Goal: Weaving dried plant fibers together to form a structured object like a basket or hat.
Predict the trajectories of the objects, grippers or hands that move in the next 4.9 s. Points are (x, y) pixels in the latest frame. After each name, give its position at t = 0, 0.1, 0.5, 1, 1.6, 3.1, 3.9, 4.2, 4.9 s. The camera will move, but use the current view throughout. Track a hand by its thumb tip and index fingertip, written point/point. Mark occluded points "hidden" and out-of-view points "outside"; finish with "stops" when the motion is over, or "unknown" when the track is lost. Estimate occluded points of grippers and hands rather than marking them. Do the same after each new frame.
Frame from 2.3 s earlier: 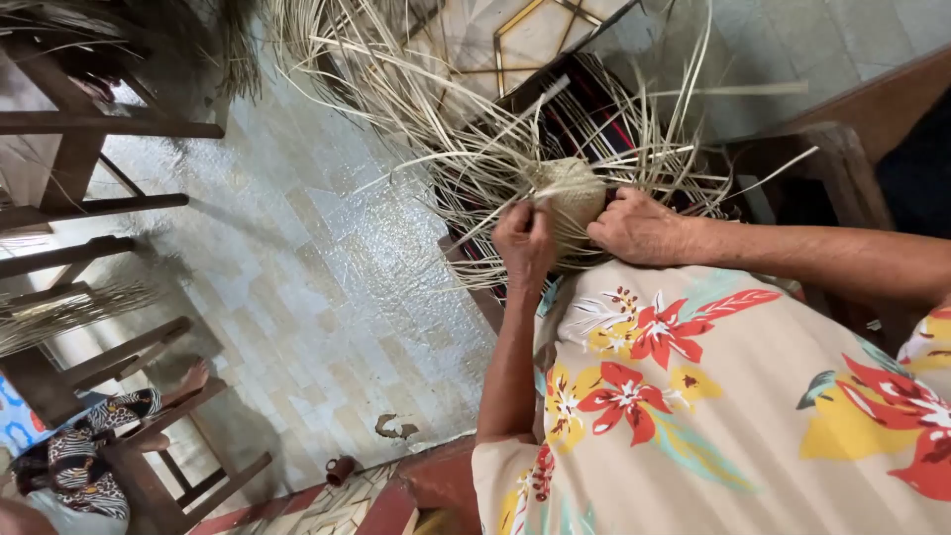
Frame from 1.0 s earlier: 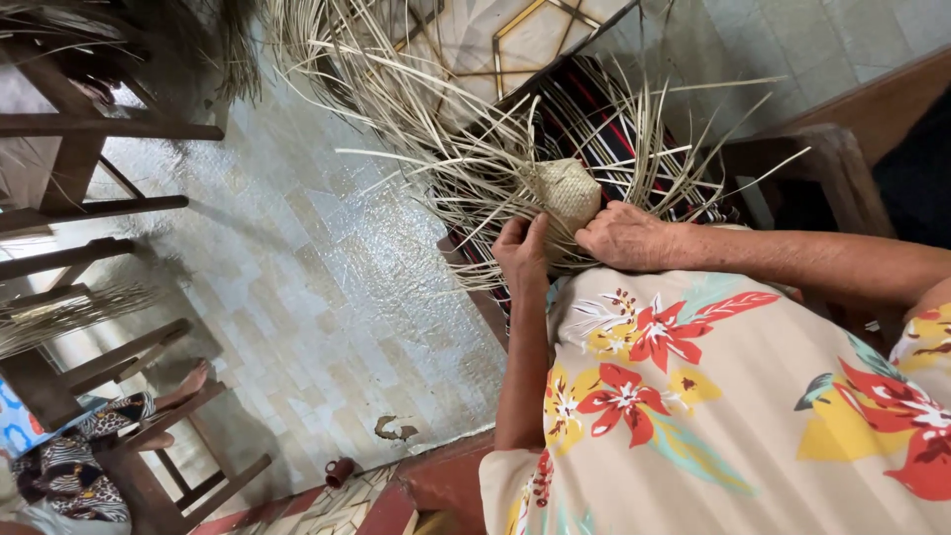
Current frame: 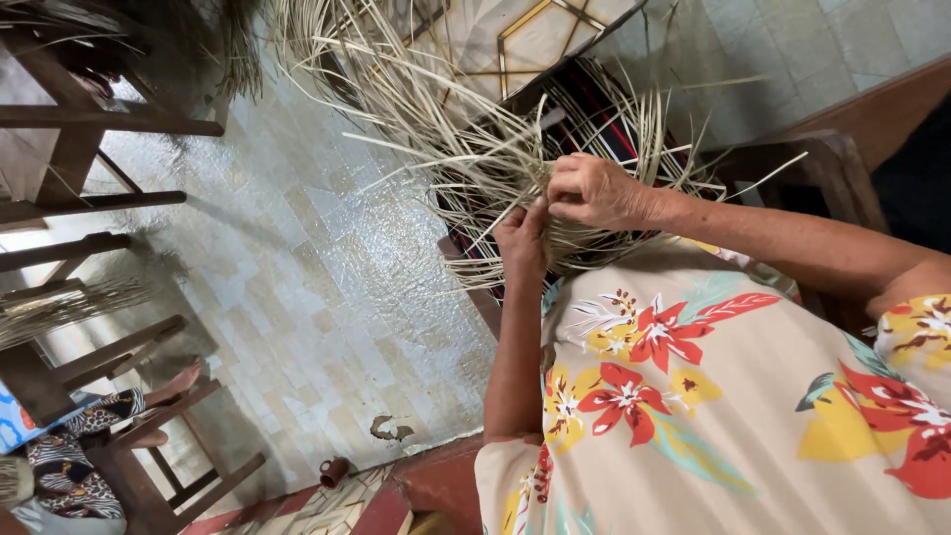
left hand: (544, 197)/(542, 224) (532, 193)/(539, 217) (543, 208)/(533, 205) (454, 268)/(453, 290) (526, 225)/(509, 220) (534, 235)/(535, 236) (535, 228)/(538, 243) (531, 226)/(540, 239) (541, 226)/(545, 229)
right hand: (550, 210)/(558, 205) (550, 209)/(555, 206) (547, 203)/(544, 205) (543, 200)/(544, 202) (547, 206)/(537, 203) (564, 241)/(568, 241) (519, 228)/(521, 221) (554, 241)/(558, 238) (565, 237)/(566, 235)

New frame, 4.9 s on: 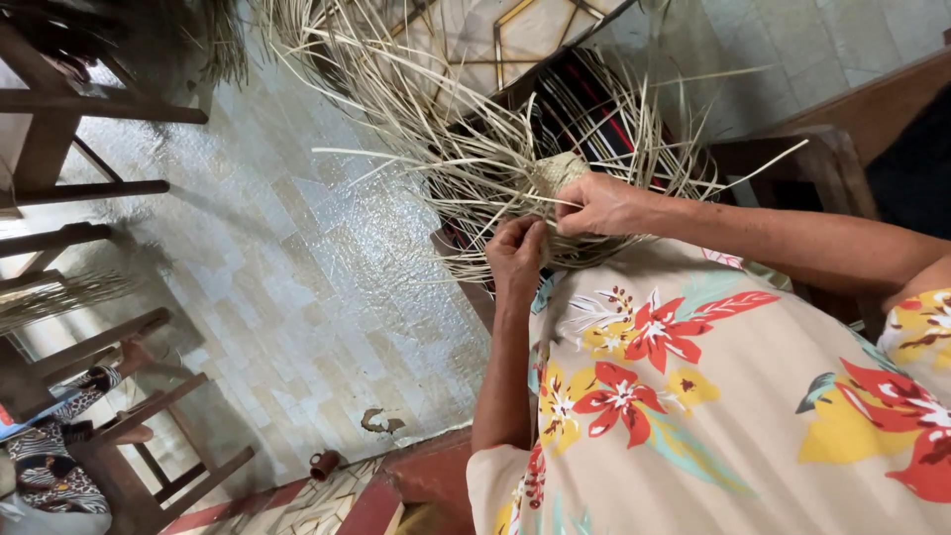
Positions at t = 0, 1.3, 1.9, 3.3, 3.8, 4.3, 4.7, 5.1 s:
left hand: (539, 223)/(543, 226) (541, 213)/(551, 227) (547, 210)/(551, 216) (548, 203)/(550, 212) (544, 202)/(546, 219) (548, 197)/(552, 226) (542, 194)/(549, 198) (545, 199)/(553, 213)
right hand: (564, 235)/(564, 232) (565, 220)/(590, 225) (551, 203)/(535, 210) (565, 216)/(574, 214) (556, 195)/(558, 202) (558, 190)/(546, 187) (541, 186)/(553, 182) (573, 220)/(590, 220)

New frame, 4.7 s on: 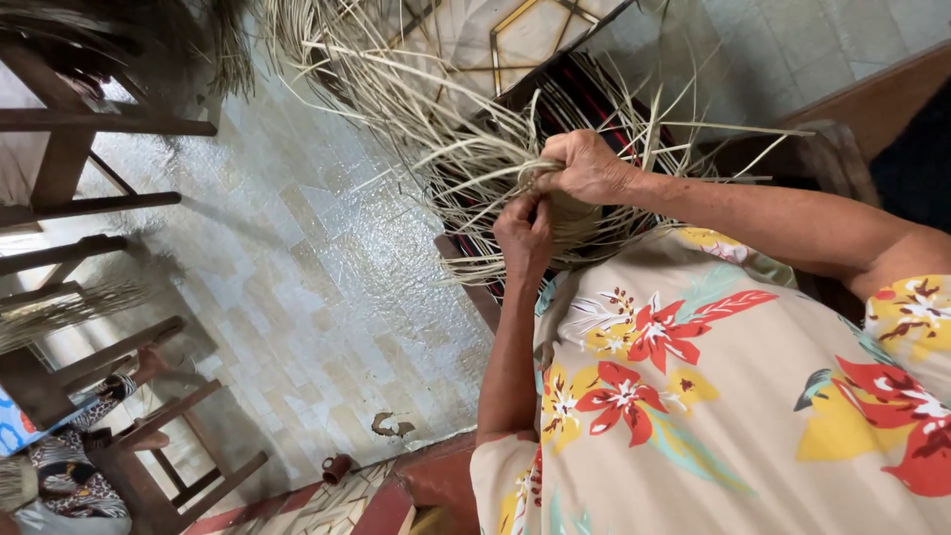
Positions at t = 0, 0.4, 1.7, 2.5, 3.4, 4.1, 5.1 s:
left hand: (539, 198)/(546, 202) (542, 202)/(550, 216) (450, 155)/(390, 163) (537, 204)/(530, 211) (539, 196)/(537, 226) (569, 240)/(566, 239) (531, 224)/(529, 233)
right hand: (538, 190)/(549, 185) (570, 223)/(588, 223) (585, 243)/(590, 240) (547, 213)/(547, 208) (527, 217)/(538, 216) (552, 202)/(572, 208) (521, 230)/(520, 226)

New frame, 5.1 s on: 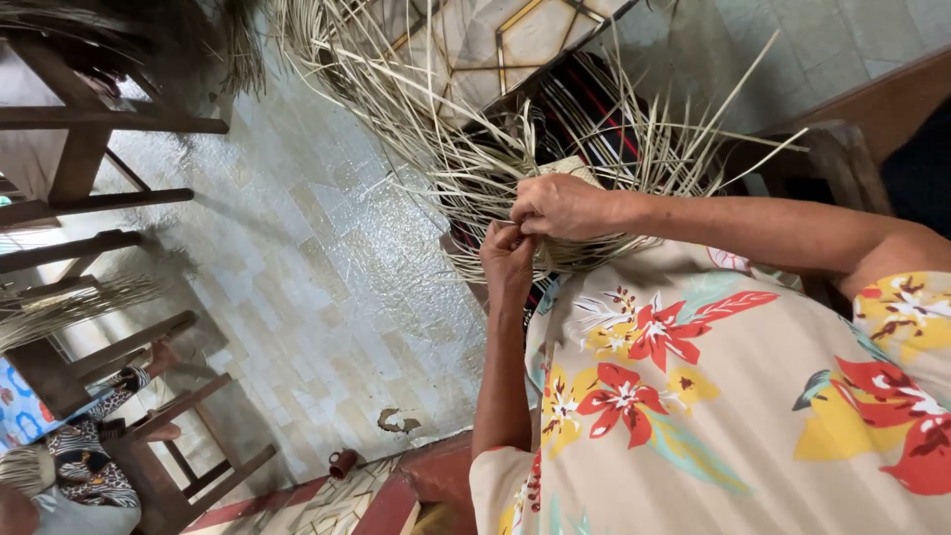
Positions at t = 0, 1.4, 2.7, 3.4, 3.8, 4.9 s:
left hand: (536, 224)/(534, 233) (550, 221)/(551, 223) (548, 215)/(552, 223) (550, 214)/(554, 216) (550, 208)/(554, 217) (547, 214)/(550, 230)
right hand: (526, 230)/(524, 227) (560, 213)/(543, 222) (570, 225)/(569, 224) (555, 216)/(550, 204) (559, 219)/(557, 204) (564, 221)/(566, 218)

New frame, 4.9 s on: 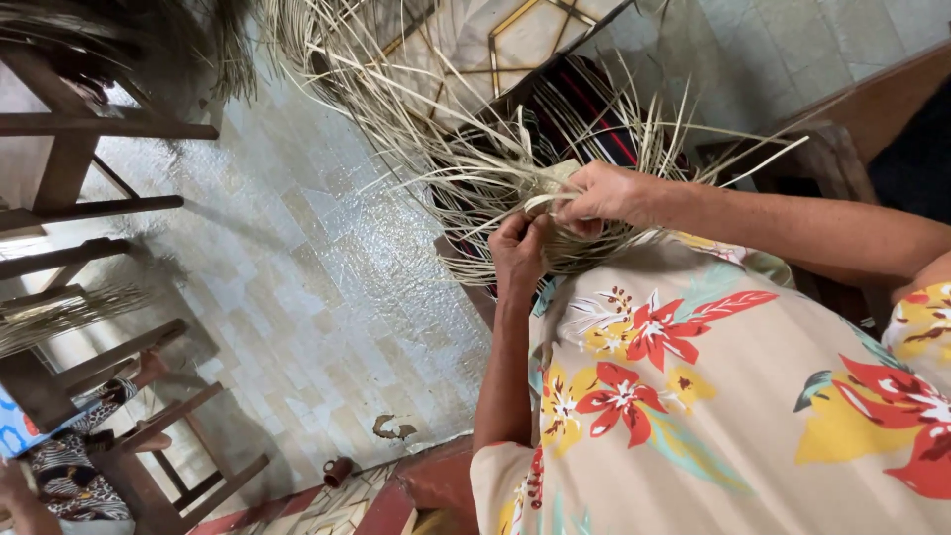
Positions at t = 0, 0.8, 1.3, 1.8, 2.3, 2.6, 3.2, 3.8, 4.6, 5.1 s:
left hand: (543, 216)/(546, 232) (537, 208)/(544, 219) (544, 210)/(549, 228) (547, 207)/(542, 229) (540, 197)/(540, 220) (435, 160)/(432, 161) (556, 205)/(548, 235) (533, 218)/(537, 237) (587, 236)/(576, 213) (387, 161)/(369, 172)
right hand: (559, 223)/(562, 220) (545, 208)/(537, 201) (568, 224)/(570, 220) (576, 255)/(557, 215) (603, 242)/(606, 238) (600, 246)/(599, 244) (621, 228)/(613, 230) (555, 171)/(551, 189) (557, 222)/(543, 159) (563, 201)/(558, 156)

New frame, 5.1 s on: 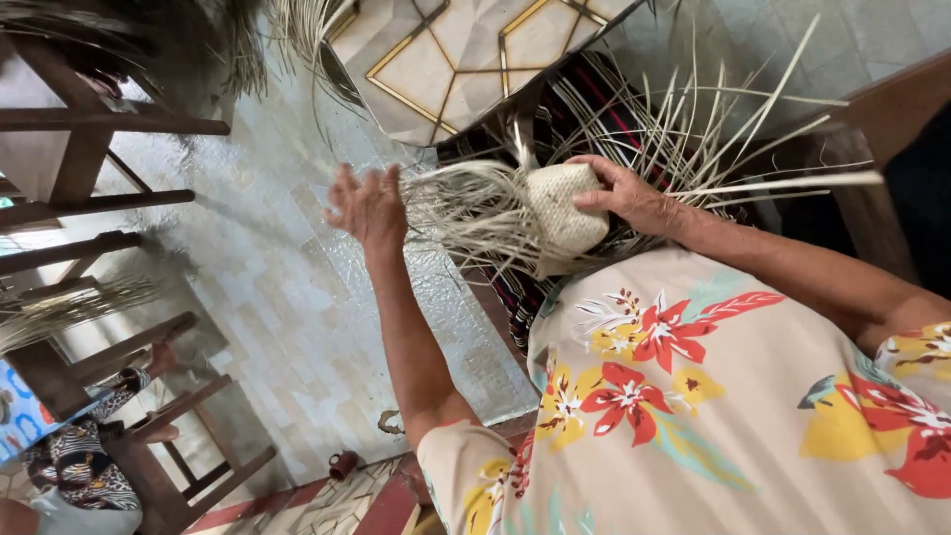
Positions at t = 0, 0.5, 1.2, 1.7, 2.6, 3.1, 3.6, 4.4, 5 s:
partly woven straw basket with loose fiber ends: (566, 208) (559, 202) (554, 207) (557, 205) (557, 202) (559, 204) (566, 196) (553, 192) (550, 197)
left hand: (396, 162)/(379, 173) (515, 238)/(518, 239) (533, 235)/(533, 237) (540, 229)/(537, 252) (536, 230)/(529, 227) (540, 225)/(532, 237) (527, 223)/(514, 261) (532, 248)/(529, 251) (529, 244)/(531, 247)
right hand: (570, 204)/(566, 159) (557, 172)/(573, 157) (535, 222)/(538, 229) (501, 237)/(503, 232) (547, 218)/(536, 227) (544, 224)/(541, 222) (515, 317)/(518, 309) (547, 218)/(551, 212) (546, 239)/(562, 232)

